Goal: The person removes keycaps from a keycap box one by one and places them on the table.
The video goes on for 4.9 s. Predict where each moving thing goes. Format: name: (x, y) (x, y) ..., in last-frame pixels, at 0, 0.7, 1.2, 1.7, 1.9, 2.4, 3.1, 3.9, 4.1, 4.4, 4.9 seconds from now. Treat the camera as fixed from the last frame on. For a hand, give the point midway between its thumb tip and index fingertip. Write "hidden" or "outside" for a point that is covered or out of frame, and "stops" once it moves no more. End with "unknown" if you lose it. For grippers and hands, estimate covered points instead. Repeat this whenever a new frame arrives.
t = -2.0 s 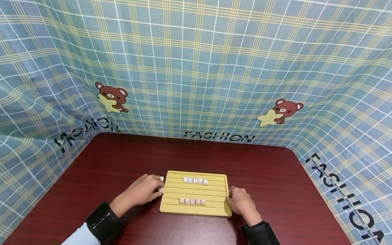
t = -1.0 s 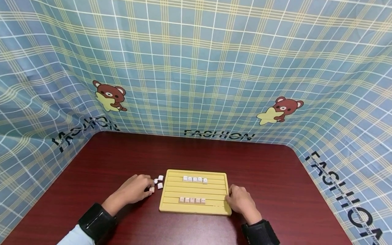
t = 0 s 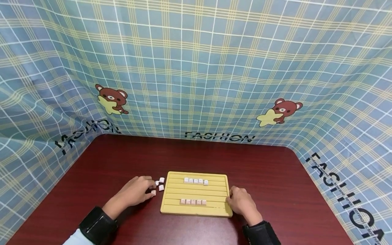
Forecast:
pink keycap: (183, 201) (183, 201) (183, 201) (184, 201) (183, 201) (183, 201) (184, 201) (181, 200) (176, 198) (167, 194) (155, 193)
left hand: (154, 193) (180, 191) (186, 197) (183, 203) (183, 204) (183, 203) (184, 202) (180, 203) (177, 201) (168, 196) (156, 196)

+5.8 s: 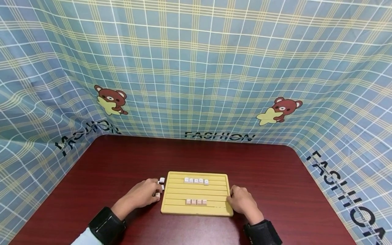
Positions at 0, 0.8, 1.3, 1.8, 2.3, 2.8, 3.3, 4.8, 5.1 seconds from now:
pink keycap: (189, 201) (189, 201) (189, 201) (189, 201) (189, 201) (189, 201) (189, 201) (183, 197) (176, 194)
left hand: (159, 198) (160, 198) (161, 197) (164, 196) (179, 194) (187, 199) (187, 204) (183, 199) (175, 195)

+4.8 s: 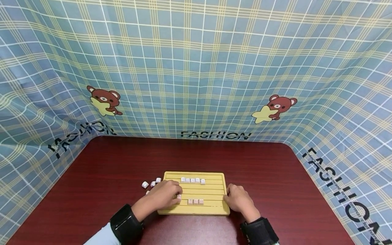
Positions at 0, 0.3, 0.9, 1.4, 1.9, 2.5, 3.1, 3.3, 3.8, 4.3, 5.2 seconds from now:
pink keycap: (179, 197) (172, 194) (153, 190) (146, 191) (148, 193) (148, 193) hidden hidden hidden (148, 194) (148, 194)
left hand: (179, 199) (171, 196) (154, 192) (147, 193) (149, 196) (149, 196) (154, 191) (161, 189) (180, 188) (191, 196) (191, 202)

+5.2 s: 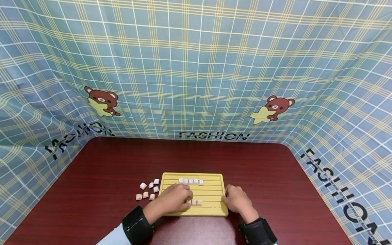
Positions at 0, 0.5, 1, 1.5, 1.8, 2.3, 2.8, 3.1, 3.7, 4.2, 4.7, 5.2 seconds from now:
pink keycap: (189, 202) (189, 202) (188, 201) (181, 195) (174, 193) (160, 188) (148, 187) (144, 188) (137, 189) (136, 190) (136, 191) hidden
left hand: (190, 203) (189, 204) (188, 203) (181, 197) (173, 195) (161, 191) (150, 191) (144, 191) (138, 191) stops

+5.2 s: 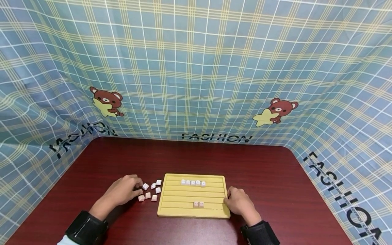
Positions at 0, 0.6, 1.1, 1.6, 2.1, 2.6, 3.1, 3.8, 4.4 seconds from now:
pink keycap: (196, 204) (196, 204) (196, 204) (196, 204) (197, 204) (197, 205) (197, 204) (195, 203) (183, 196)
left hand: (141, 191) (163, 187) (188, 196) (199, 208) (197, 207) (197, 208) (197, 207) (196, 206) (185, 197)

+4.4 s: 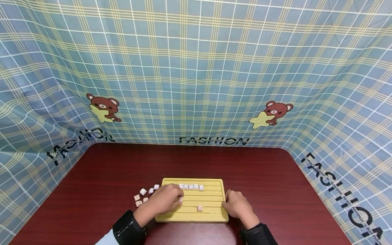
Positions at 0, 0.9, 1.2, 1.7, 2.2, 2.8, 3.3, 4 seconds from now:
pink keycap: (181, 199) (159, 194) (151, 191) (141, 190) (139, 189) (138, 192) (138, 193) hidden
left hand: (182, 201) (160, 196) (152, 192) (143, 191) (139, 191) (139, 194) (139, 195) (143, 189)

